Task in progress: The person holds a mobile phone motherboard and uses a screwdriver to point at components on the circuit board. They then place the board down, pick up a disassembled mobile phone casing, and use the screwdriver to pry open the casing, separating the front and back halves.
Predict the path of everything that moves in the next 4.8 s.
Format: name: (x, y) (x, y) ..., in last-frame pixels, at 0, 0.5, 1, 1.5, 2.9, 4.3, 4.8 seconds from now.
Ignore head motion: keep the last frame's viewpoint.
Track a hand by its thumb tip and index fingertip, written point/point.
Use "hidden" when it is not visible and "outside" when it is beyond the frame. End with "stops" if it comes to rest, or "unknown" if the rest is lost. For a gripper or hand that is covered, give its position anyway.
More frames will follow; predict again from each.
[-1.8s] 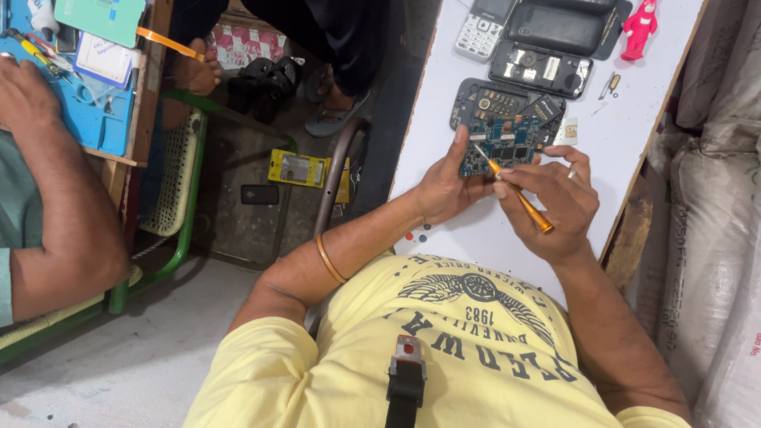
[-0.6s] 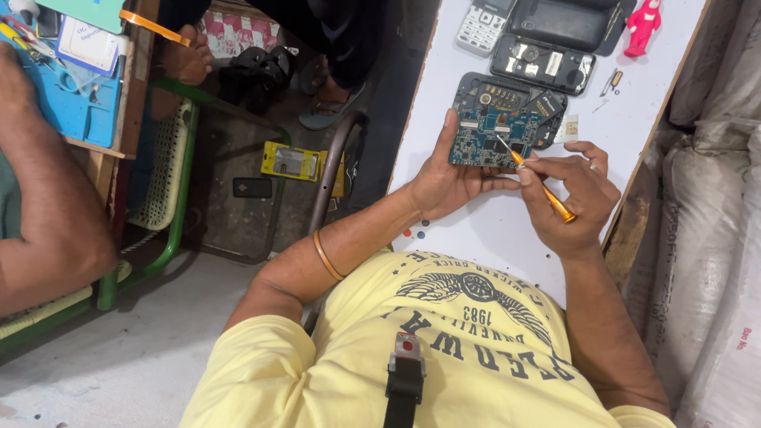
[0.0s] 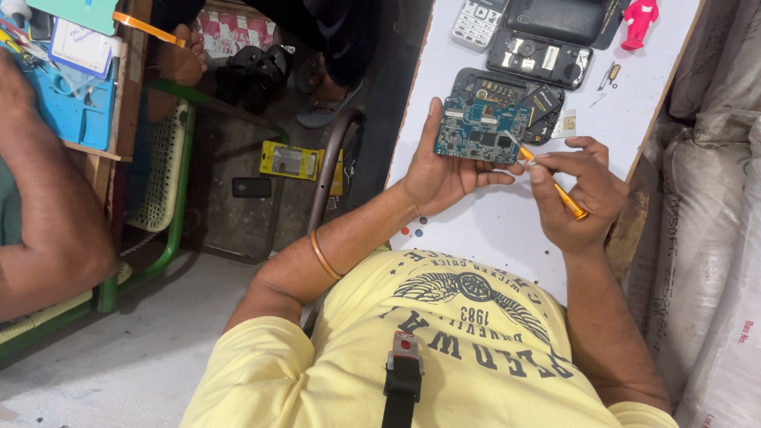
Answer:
blue circuit board: (480, 131) (471, 121) (476, 121) (492, 140) (525, 154) (556, 138) (533, 146)
orange screwdriver: (548, 178) (556, 166) (567, 167) (571, 154) (596, 161) (625, 157) (601, 161)
left hand: (433, 103)/(512, 117) (421, 98)/(504, 111) (428, 96)/(508, 111) (451, 103)/(527, 124) (485, 122)/(512, 145) outside outside
right hand: (535, 167)/(543, 161) (540, 155)/(553, 148) (554, 153)/(563, 146) (545, 155)/(564, 137) (577, 150)/(587, 134) (597, 144)/(592, 137) (576, 145)/(572, 137)

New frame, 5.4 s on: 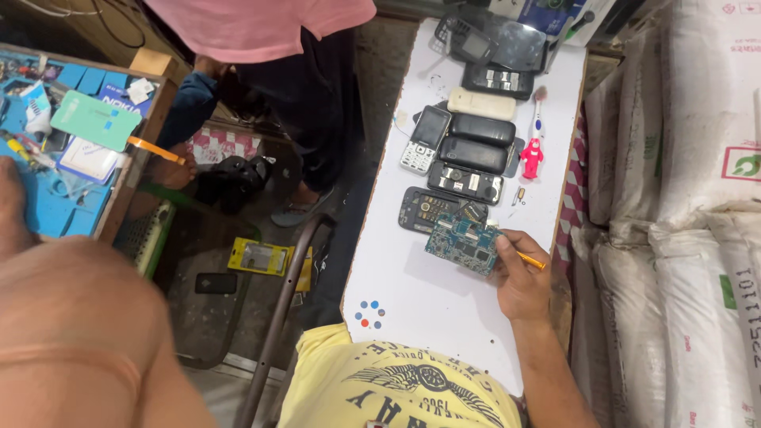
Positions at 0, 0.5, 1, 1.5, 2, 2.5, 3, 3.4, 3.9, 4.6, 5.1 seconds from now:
blue circuit board: (463, 244) (467, 248) (474, 245) (453, 258) (448, 263) (425, 284) (424, 280) (416, 284) stops
orange screwdriver: (521, 254) (525, 264) (528, 265) (497, 274) (494, 274) (471, 283) (479, 282) (492, 283) (499, 281) (529, 243) (519, 246)
black keypad phone with open back: (465, 183) (465, 183) (465, 183) (465, 183) (465, 183) (465, 183) (465, 183) (460, 188) (454, 191) (376, 156) (337, 221)
black and gold phone casing: (444, 214) (444, 214) (444, 214) (444, 214) (444, 214) (439, 231) (438, 238) stops
left hand: (125, 149)/(82, 133) (475, 386)/(479, 379) (521, 389)/(533, 380) (427, 190)/(423, 166) (430, 201)/(434, 179) (426, 247)/(427, 220) (431, 207)/(431, 171) (433, 206)/(430, 167) (422, 199)/(419, 183) (361, 180)/(346, 166) (335, 198)/(336, 194)
right hand: (504, 243)/(494, 238) (503, 248)/(496, 244) (511, 249)/(510, 245) (482, 259)/(483, 254) (473, 260)/(474, 255) (452, 274)/(455, 270) (449, 279)/(459, 280) (455, 271)/(467, 274) (466, 266)/(477, 270) (514, 238)/(519, 227) (507, 240)/(504, 229)

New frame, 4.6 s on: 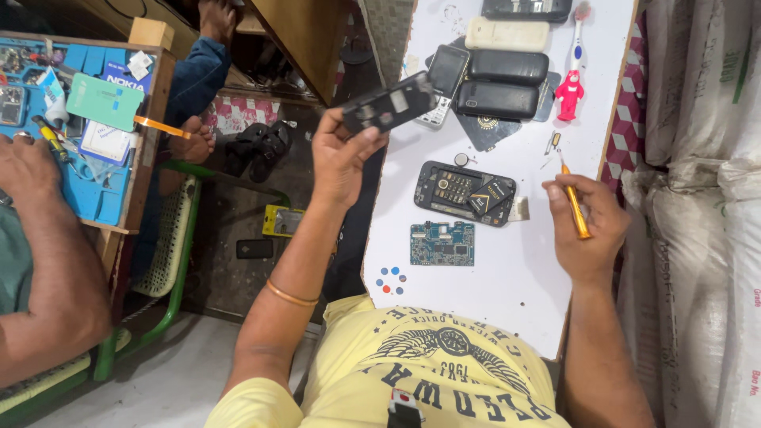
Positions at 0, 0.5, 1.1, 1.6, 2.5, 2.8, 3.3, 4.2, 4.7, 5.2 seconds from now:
orange screwdriver: (572, 196) (558, 200) (507, 246) (510, 200) (531, 170) (495, 210) (477, 219) (496, 207) (520, 201) (498, 219)
black keypad phone with open back: (388, 106) (349, 183) (378, 192) (362, 192) (379, 188) (399, 194) (421, 205) (448, 210) (450, 214) (434, 207)
black and gold phone casing: (466, 194) (466, 194) (466, 194) (460, 192) (474, 165) (461, 162) stops
left hand: (375, 135)/(358, 120) (348, 157)/(349, 152) (366, 162)/(399, 144) (352, 164)/(402, 144) (362, 158)/(397, 139) (395, 173)/(400, 143) (431, 198)/(416, 155) (469, 235)/(447, 168) (435, 220)/(429, 184) (431, 204)/(423, 153)
right hand: (553, 190)/(560, 178) (545, 194)/(541, 181) (490, 247)/(487, 235) (487, 220)/(490, 200) (495, 194)/(513, 175) (466, 233)/(469, 222) (456, 248)/(455, 233) (484, 230)/(480, 214) (491, 233)/(497, 214) (462, 249)/(471, 231)

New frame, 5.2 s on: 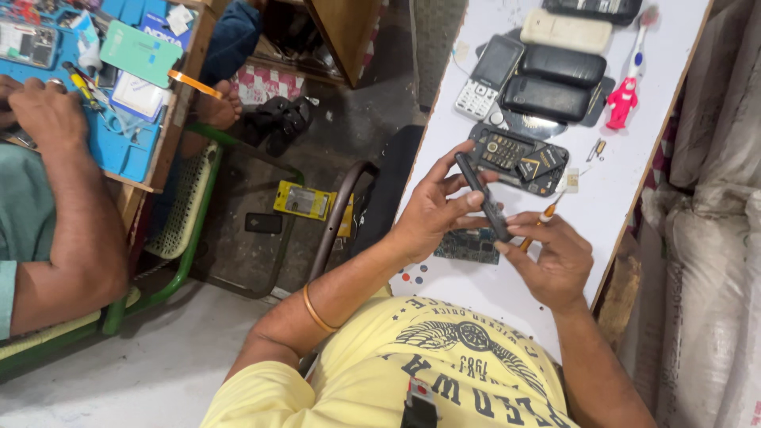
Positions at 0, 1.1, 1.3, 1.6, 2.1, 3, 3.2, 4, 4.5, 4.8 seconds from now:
orange screwdriver: (543, 218) (512, 229) (513, 227) (517, 215) (518, 216) (552, 200) (554, 199) (523, 216) (523, 213) (531, 200)
black keypad phone with open back: (483, 197) (472, 202) (476, 203) (484, 201) (487, 202) (506, 209) (508, 209) (483, 191) (484, 192) (500, 215)
left hand: (477, 195)/(471, 142) (478, 211)/(463, 143) (482, 214)/(469, 143) (492, 219)/(483, 144) (495, 226)/(491, 150) (518, 249)/(512, 166) (514, 246)/(508, 171) (485, 191)/(479, 151) (491, 209)/(474, 152) (506, 236)/(495, 173)
right hand: (501, 244)/(513, 227) (490, 251)/(489, 233) (491, 250)/(493, 234) (495, 241)/(498, 233) (498, 241)/(501, 236) (539, 215)/(534, 206) (543, 216)/(537, 205) (497, 240)/(501, 226) (500, 236)/(500, 227) (509, 228)/(512, 221)

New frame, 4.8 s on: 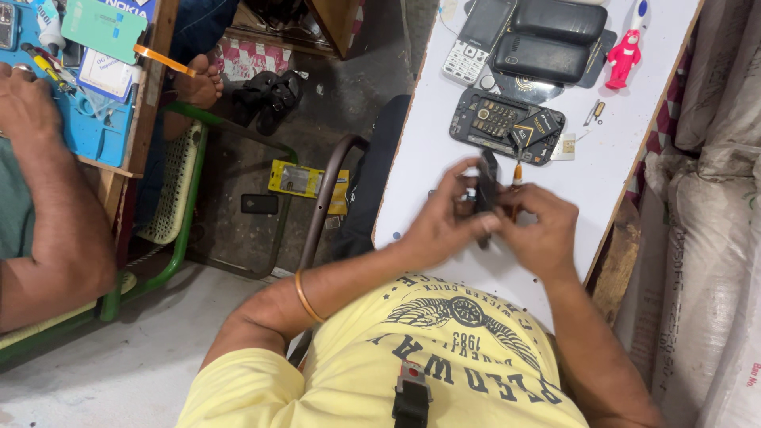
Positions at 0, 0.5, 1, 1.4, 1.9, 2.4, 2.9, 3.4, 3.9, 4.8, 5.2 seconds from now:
orange screwdriver: (517, 181) (565, 177) (573, 169) (586, 166) (591, 169) (593, 174) (575, 172) (566, 178) (566, 189) (526, 192) (520, 191)
black keypad phone with open back: (486, 197) (458, 160) (478, 188) (494, 202) (508, 198) (502, 200) (500, 202) (497, 197) (495, 174) (477, 173) (482, 193)
left hand: (492, 219)/(479, 154) (436, 146)/(485, 145) (456, 167)/(495, 182) (484, 203)/(504, 191) (491, 223)/(509, 191) (496, 233)/(511, 184) (501, 240)/(513, 176) (495, 231)/(505, 171) (472, 170)/(459, 114) (475, 178)/(462, 114) (484, 205)/(480, 141)
right hand: (496, 210)/(499, 202) (528, 196)/(531, 188) (526, 193)/(538, 169) (534, 190)/(546, 172) (539, 191)/(555, 177) (541, 208)/(559, 179) (542, 216)/(553, 173) (545, 212)/(550, 173) (518, 211)/(538, 198) (497, 217)/(500, 205) (494, 219)/(499, 209)

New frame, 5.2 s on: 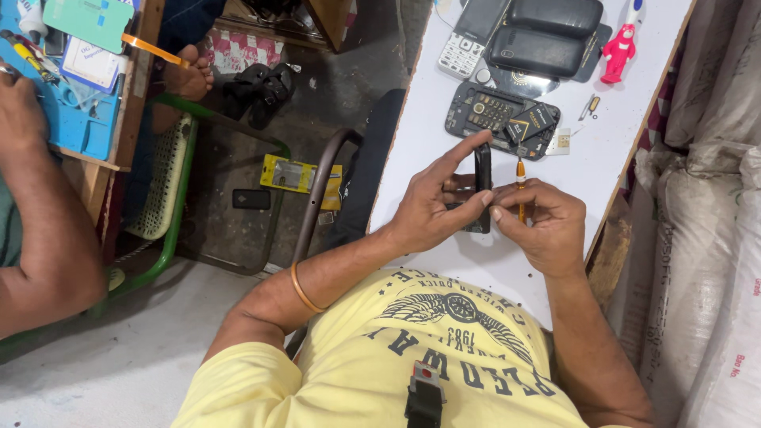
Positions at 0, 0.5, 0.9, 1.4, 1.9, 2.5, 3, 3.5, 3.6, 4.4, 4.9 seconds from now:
orange screwdriver: (521, 184) (512, 191) (510, 188) (558, 195) (543, 194) (540, 186) (559, 178) (515, 209) (518, 211) (514, 203) (538, 174)
black keypad phone with open back: (483, 187) (475, 198) (470, 199) (482, 211) (484, 202) (483, 195) (493, 168) (468, 170) (470, 175) (465, 172) (492, 221)
left hand: (485, 199)/(482, 133) (475, 217)/(472, 145) (484, 227)/(479, 152) (497, 243)/(505, 180) (491, 228)/(503, 175) (474, 210)/(508, 187) (489, 199)/(451, 104) (474, 154)/(467, 115) (477, 157)/(470, 113) (479, 165)/(466, 111) (501, 195)/(496, 133)
right hand: (495, 213)/(500, 203) (484, 222)/(490, 207) (479, 223)/(489, 201) (519, 228)/(526, 203) (510, 226)/(517, 213) (509, 220)/(518, 201) (511, 205)/(522, 189) (488, 222)/(491, 208) (492, 221)/(493, 207) (487, 225)/(489, 209) (505, 198)/(511, 186)

